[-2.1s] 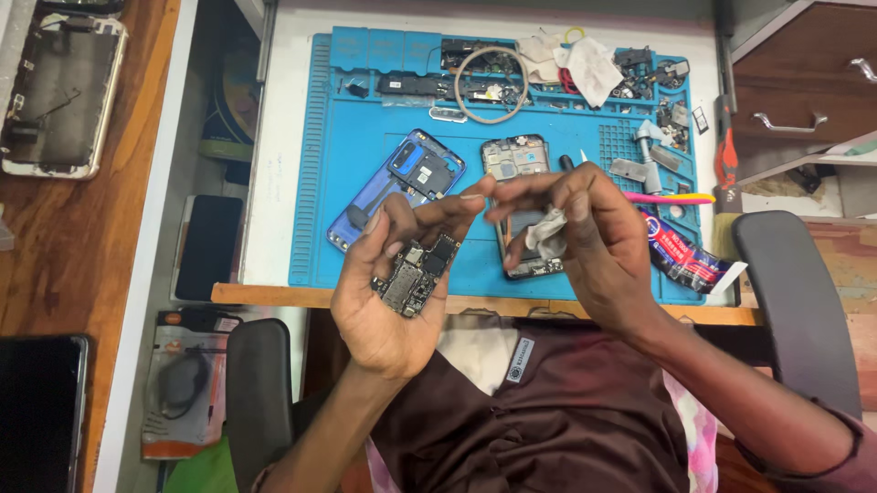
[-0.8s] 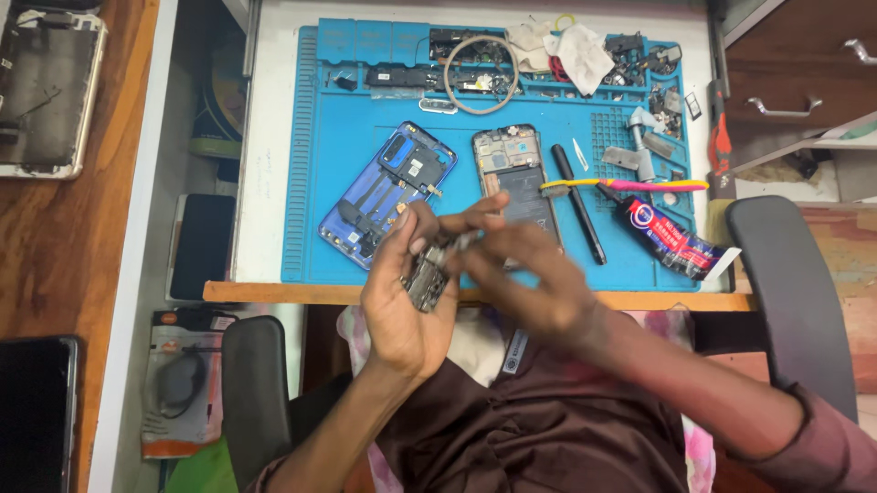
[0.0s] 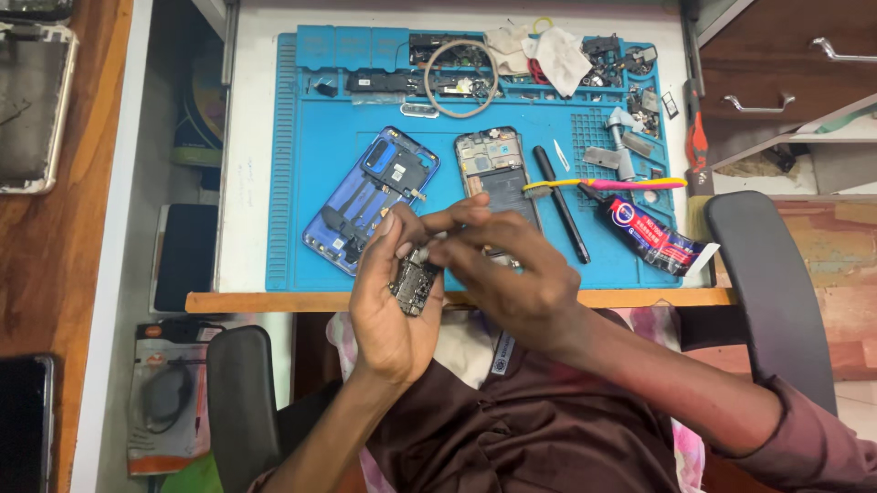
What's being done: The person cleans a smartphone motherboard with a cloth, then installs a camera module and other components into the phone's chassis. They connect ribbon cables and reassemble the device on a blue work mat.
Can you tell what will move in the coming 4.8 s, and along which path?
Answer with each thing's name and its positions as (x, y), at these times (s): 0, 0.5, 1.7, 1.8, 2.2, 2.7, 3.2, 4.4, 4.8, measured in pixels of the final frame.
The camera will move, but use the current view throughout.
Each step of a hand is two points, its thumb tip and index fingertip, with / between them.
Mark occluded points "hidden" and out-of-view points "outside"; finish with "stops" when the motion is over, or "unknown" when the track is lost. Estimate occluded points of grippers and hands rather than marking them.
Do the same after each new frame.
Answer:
smartphone motherboard: (415, 281) (402, 266) (413, 282) (415, 274) (426, 269) (421, 272) (414, 271) (473, 290) (462, 276)
stained white cleaning cloth: (428, 252) (496, 202) (437, 251) (428, 278) (424, 293) (456, 251) (488, 210) (561, 251) (567, 210)
left hand: (385, 214)/(407, 254) (364, 206)/(384, 247) (405, 229)/(450, 201) (397, 226)/(433, 206) (407, 231)/(426, 216) (407, 227)/(415, 219) (385, 223)/(415, 197) (492, 323)/(480, 251) (492, 311)/(466, 241)
right hand: (451, 257)/(448, 239) (525, 204)/(485, 194) (460, 296)/(437, 261) (456, 333)/(426, 294) (452, 317)/(426, 304) (462, 322)/(435, 305) (505, 194)/(494, 184) (530, 275)/(514, 269) (596, 206)/(565, 165)

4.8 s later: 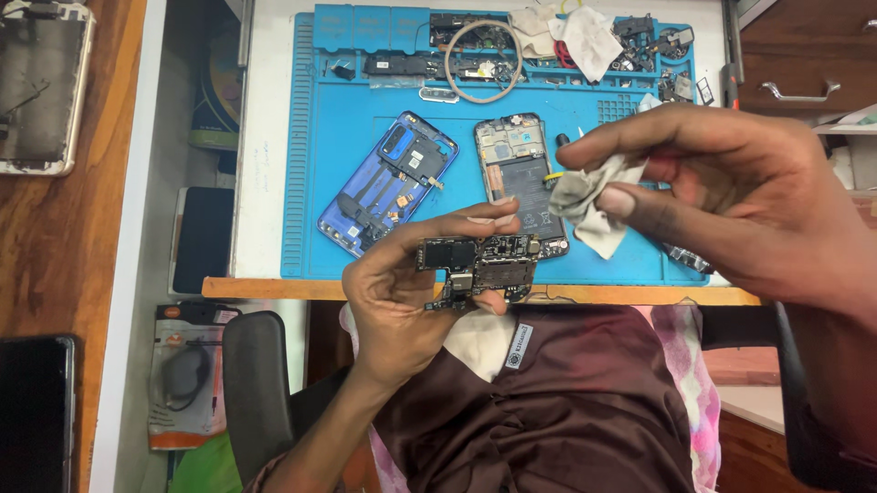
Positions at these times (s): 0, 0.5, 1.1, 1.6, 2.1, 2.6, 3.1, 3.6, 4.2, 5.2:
smartphone motherboard: (480, 268) (482, 270) (487, 271) (489, 255) (502, 257) (500, 252) (497, 257) (496, 261) (490, 261) (451, 198)
stained white cleaning cloth: (592, 203) (578, 250) (564, 267) (565, 253) (579, 246) (599, 212) (617, 173) (581, 210) (568, 254) (612, 119)
left hand: (510, 305)/(485, 233) (511, 309)/(485, 236) (517, 308)/(485, 230) (517, 289)/(471, 201) (533, 284)/(484, 211) (523, 278)/(478, 208) (495, 271)/(471, 213) (508, 277)/(473, 217) (501, 275)/(471, 215) (462, 215)/(430, 167)
right hand: (623, 199)/(592, 155) (582, 237)/(569, 206) (552, 256)/(546, 222) (551, 244)/(543, 216) (565, 242)/(556, 219) (585, 195)/(577, 182) (613, 158)/(602, 151) (588, 188)/(561, 167) (551, 229)/(534, 230) (656, 116)/(615, 87)

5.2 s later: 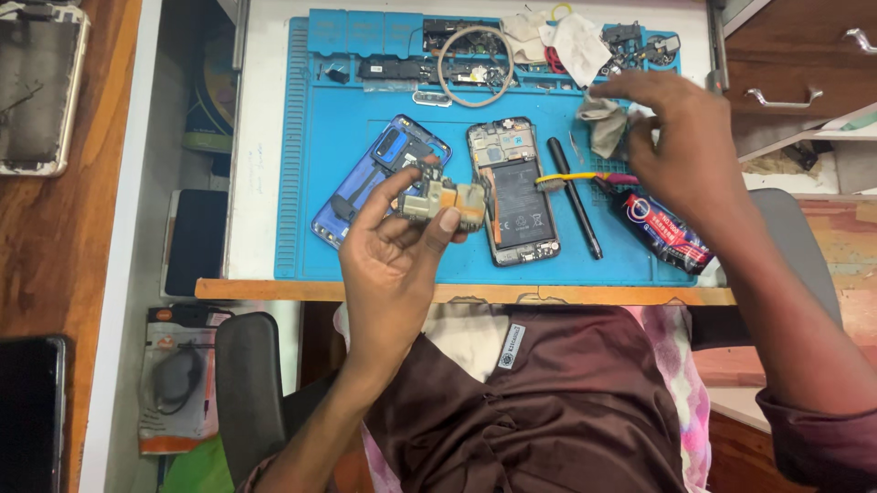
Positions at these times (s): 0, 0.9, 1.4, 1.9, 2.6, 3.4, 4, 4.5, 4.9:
smartphone motherboard: (444, 200) (465, 213) (467, 209) (468, 211) (495, 149) (528, 139) (525, 154) (521, 157) (518, 155)
stained white cleaning cloth: (602, 123) (585, 97) stops
phone chassis with battery: (513, 190) (513, 190) (513, 190) (519, 204) (539, 205) (550, 207) stops
pink and yellow toothbrush: (612, 178) (614, 150) hidden hidden (635, 150) (635, 150) (635, 150) (635, 150) hidden
left hand: (454, 218)/(423, 170) (473, 229)/(454, 196) (474, 225)/(449, 162) (468, 219)/(453, 206) (501, 163)/(494, 141) (526, 192)/(512, 124) (530, 202)/(523, 120) (531, 204)/(521, 114) (529, 201)/(519, 112)
right hand: (645, 121)/(605, 92) (597, 136)/(599, 123) (545, 156)/(559, 122) (507, 205)/(532, 119) (532, 134)/(530, 121) (579, 125)/(571, 109) (571, 134)/(561, 119) (574, 137)/(555, 128) (585, 145)/(544, 125)

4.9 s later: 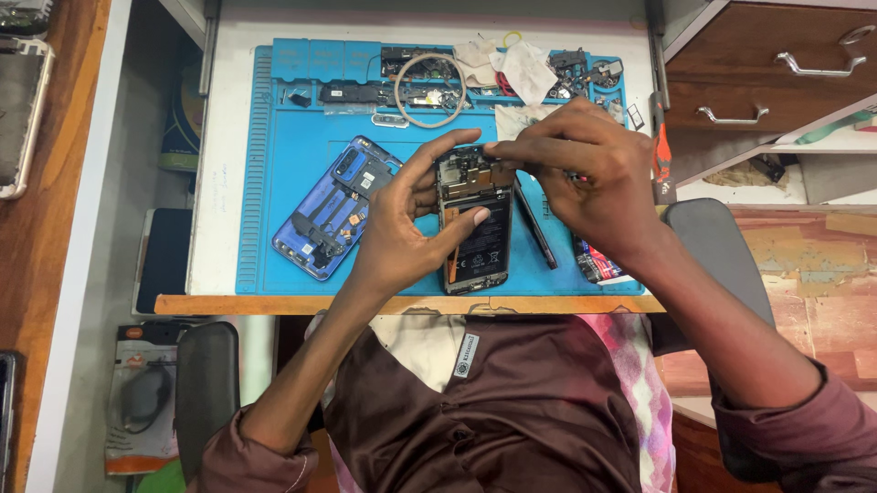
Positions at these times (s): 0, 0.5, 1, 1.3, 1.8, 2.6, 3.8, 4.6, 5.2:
smartphone motherboard: (474, 173) (473, 170) (471, 172) (471, 171) (476, 171) (502, 166) (497, 154) (277, 109) (284, 119)
left hand: (486, 215)/(473, 132) (464, 184)/(468, 133) (466, 183)/(459, 120) (466, 183)/(467, 131) (489, 219)/(461, 117) (511, 213)/(480, 123) (457, 181)/(469, 116) (274, 116)/(277, 77) (307, 97)/(304, 88)
right hand: (538, 162)/(495, 144) (510, 168)/(489, 157) (498, 173)/(483, 141) (495, 170)/(486, 147) (477, 192)/(473, 137) (509, 182)/(532, 127) (503, 167)/(494, 128) (434, 207)/(426, 186) (381, 194)/(372, 185)

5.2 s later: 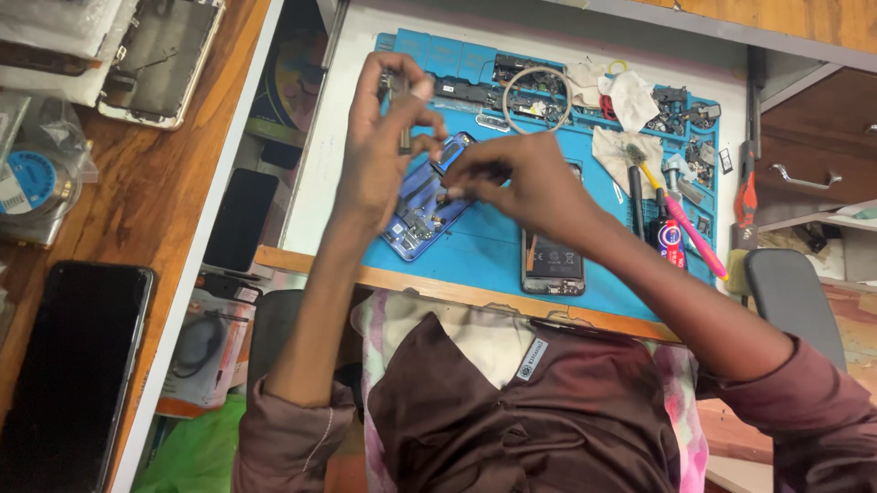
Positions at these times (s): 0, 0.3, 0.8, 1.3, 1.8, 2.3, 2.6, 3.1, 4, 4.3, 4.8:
smartphone motherboard: (396, 104) (399, 126) (386, 138) (397, 161) (392, 165) (402, 172) (405, 161) (455, 191) (474, 212) (481, 219) (508, 183)
small camera module: (445, 207) (445, 207) (450, 182) (460, 181) (455, 180) (456, 180) (458, 163) (544, 203) (530, 230) (522, 230) (561, 185)
left hand: (425, 88)/(420, 79) (440, 109)/(431, 118) (440, 134)/(424, 127) (452, 178)/(444, 159) (437, 179)/(434, 159) (443, 190)/(435, 174) (458, 174)/(451, 157) (421, 124)/(496, 100) (463, 206)/(473, 170) (472, 183)/(492, 151) (518, 185)/(524, 156)
right hand: (460, 192)/(453, 182) (454, 201)/(440, 185) (452, 181)/(454, 169) (463, 170)/(464, 161) (456, 175)/(463, 165) (454, 176)/(457, 179) (466, 161)/(462, 172) (554, 215)/(533, 177) (523, 252)/(522, 224) (515, 251)/(511, 221) (553, 206)/(559, 169)

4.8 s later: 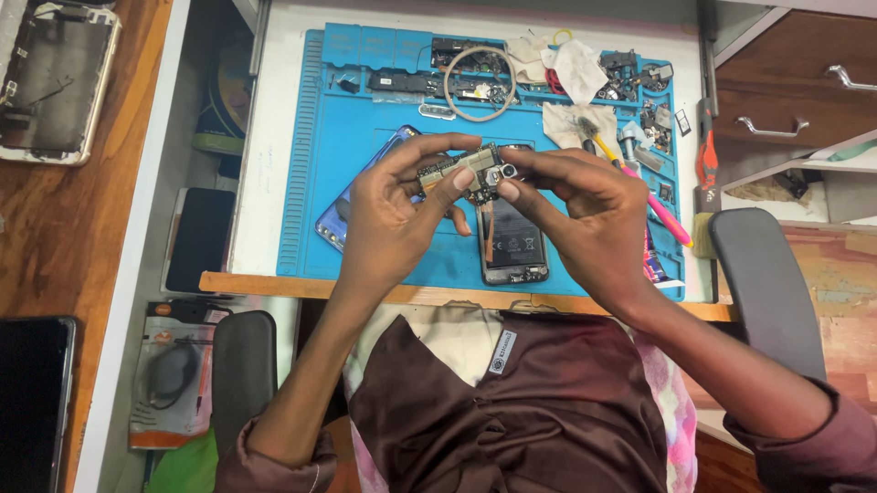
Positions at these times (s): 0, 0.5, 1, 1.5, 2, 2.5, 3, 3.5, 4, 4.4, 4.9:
smartphone motherboard: (460, 173) (473, 174) (474, 178) (476, 179) (483, 182) (483, 182) (478, 178) (486, 186) (459, 166) (344, 116) (357, 119)
small camera module: (506, 171) (510, 166) (504, 173) (505, 175) (509, 180) (510, 184) (509, 177) (513, 184) (486, 172) (348, 95) (359, 92)
left hand: (469, 174)/(474, 142) (487, 191)/(485, 141) (487, 192)/(486, 141) (487, 196)/(489, 141) (490, 201)/(494, 147) (485, 203)/(481, 144) (485, 199)/(483, 147) (489, 204)/(492, 159) (461, 180)/(454, 128) (342, 128)/(319, 87) (359, 127)/(338, 99)
right hand: (510, 191)/(511, 151) (515, 185)/(516, 149) (505, 191)/(507, 145) (503, 190)/(503, 147) (504, 193)/(506, 135) (508, 200)/(510, 133) (509, 196)/(510, 131) (510, 197)/(515, 131) (502, 198)/(504, 121) (453, 213)/(440, 196) (409, 216)/(410, 208)

